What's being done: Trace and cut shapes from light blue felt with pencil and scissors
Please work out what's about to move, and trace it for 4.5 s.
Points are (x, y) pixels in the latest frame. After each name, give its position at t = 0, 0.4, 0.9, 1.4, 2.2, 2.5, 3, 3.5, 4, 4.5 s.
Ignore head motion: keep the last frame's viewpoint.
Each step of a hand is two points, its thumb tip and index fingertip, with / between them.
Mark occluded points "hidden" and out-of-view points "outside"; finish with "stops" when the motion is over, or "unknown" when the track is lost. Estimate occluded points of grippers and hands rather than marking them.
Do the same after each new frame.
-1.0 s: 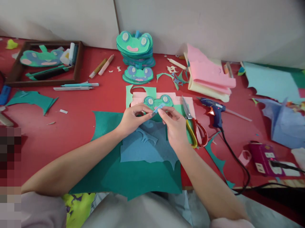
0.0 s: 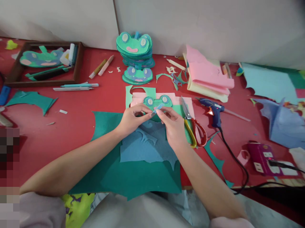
small light blue felt strip: (157, 109) (157, 108) (159, 108) (179, 98) (182, 97) (172, 102) (167, 109) (167, 110) (159, 145) (154, 146)
green felt frog face: (158, 103) (158, 103) (158, 103) (159, 104) (149, 117) (149, 119) (152, 119) (151, 131) (148, 157) (146, 154)
left hand: (154, 114)/(153, 116) (154, 114)/(153, 116) (152, 113)/(153, 113) (151, 108)/(146, 103) (138, 110)/(134, 109) (140, 113)/(138, 111) (144, 120)/(143, 117) (147, 129)/(145, 131) (140, 156)/(139, 146) (139, 154)/(138, 144)
right hand: (158, 110)/(159, 109) (159, 110)/(159, 109) (158, 110)/(160, 110) (175, 103)/(175, 103) (180, 102)/(181, 99) (175, 104)/(173, 102) (170, 107)/(169, 104) (172, 106)/(169, 102) (161, 139)/(158, 133) (158, 141)/(155, 135)

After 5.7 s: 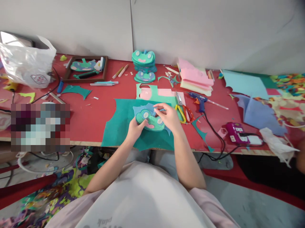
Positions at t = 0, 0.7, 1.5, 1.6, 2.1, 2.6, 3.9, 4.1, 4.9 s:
left hand: (147, 119)/(146, 120) (147, 119)/(146, 120) (148, 121)/(153, 118) (152, 126)/(156, 121) (154, 135)/(152, 123) stops
right hand: (155, 110)/(154, 107) (152, 116)/(152, 106) (158, 116)/(153, 118) (157, 118)/(155, 119) (162, 117)/(160, 113) (155, 124)/(150, 118) (155, 122)/(151, 117) (157, 121)/(153, 116) (158, 123)/(152, 118)

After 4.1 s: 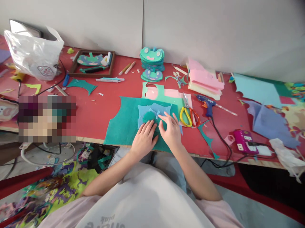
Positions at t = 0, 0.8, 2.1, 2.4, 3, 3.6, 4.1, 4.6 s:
small light blue felt strip: (158, 115) (158, 114) (158, 115) (157, 115) (157, 115) (162, 98) (168, 105) (169, 111)
green felt frog face: (153, 119) (153, 119) (153, 119) (156, 120) (157, 121) (148, 106) (158, 112) (160, 119)
left hand: (158, 136)/(157, 124) (158, 136)/(157, 124) (160, 134)/(157, 124) (160, 130)/(158, 123) (153, 127)/(153, 126) (138, 114)/(139, 117) (147, 117)/(153, 119) (158, 122)/(157, 122)
right hand: (162, 122)/(159, 117) (163, 124)/(158, 119) (168, 120)/(168, 114) (172, 121)/(171, 114) (174, 123)/(173, 115) (168, 121)/(166, 115) (168, 117)/(167, 124) (163, 114)/(164, 116)

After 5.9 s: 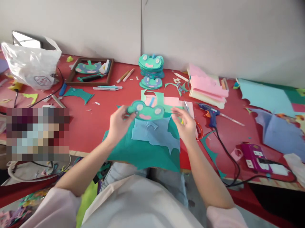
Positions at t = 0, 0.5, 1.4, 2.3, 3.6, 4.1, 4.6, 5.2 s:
small light blue felt strip: (152, 102) (153, 90) (155, 75) stops
green felt frog face: (147, 111) (151, 98) (156, 81) (151, 81) stops
light blue felt sheet: (153, 134) (153, 134) (153, 134) (153, 134) (153, 134) (153, 134) (154, 122) (184, 96)
curved light blue felt scrap: (151, 125) (151, 125) (151, 125) (151, 125) (173, 111) (206, 81) (202, 81) (202, 81)
right hand: (172, 117)/(172, 109) (180, 114)/(177, 111) (179, 115)/(176, 111) (178, 114)/(175, 111) (172, 110)/(170, 110) (203, 79)/(203, 74) (160, 117)/(165, 121) (187, 102)/(188, 97)

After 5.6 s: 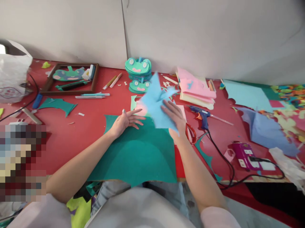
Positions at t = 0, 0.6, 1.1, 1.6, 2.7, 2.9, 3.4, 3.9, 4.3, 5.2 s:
light blue felt sheet: (157, 103) (151, 113) (149, 115) (149, 123) (150, 126) stops
left hand: (126, 109)/(141, 113) (137, 117)/(138, 114) (132, 113)/(138, 114) (139, 120)/(137, 111) (99, 93)/(103, 95) (104, 94)/(102, 99) (100, 95)/(101, 100) (138, 106)/(137, 95) (154, 125)/(154, 112) (114, 82)/(111, 83)
right hand: (160, 121)/(155, 111) (172, 109)/(173, 98) (163, 113)/(170, 100) (166, 112)/(171, 100) (148, 131)/(145, 119) unknown

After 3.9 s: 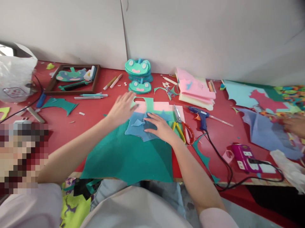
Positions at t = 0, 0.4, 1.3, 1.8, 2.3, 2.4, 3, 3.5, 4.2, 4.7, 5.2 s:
pink pencil: (116, 81) (116, 81) (116, 81) (118, 83) (120, 83) (120, 84) (117, 84) (120, 89) (160, 119) (172, 120) (178, 117)
orange-brown pencil: (110, 83) (110, 83) (110, 83) (115, 82) (117, 83) (116, 84) (114, 83) (113, 83) stops
left hand: (136, 106)/(136, 95) (151, 125)/(152, 112) (114, 83)/(112, 84) (117, 88)/(116, 87) (116, 89)/(115, 91) (117, 89)/(115, 91) (116, 90)/(116, 85) (117, 97)/(117, 92) (152, 131)/(150, 129) (148, 126)/(154, 123) (133, 118)/(131, 117)
right hand: (146, 131)/(143, 119) (146, 130)/(144, 119) (146, 131)/(144, 119) (146, 131)/(144, 119) (146, 131)/(144, 119) (146, 130)/(144, 119) (146, 130)/(143, 119) (146, 129)/(144, 118) (155, 118)/(154, 116) (165, 112)/(163, 109) (167, 109)/(167, 112)

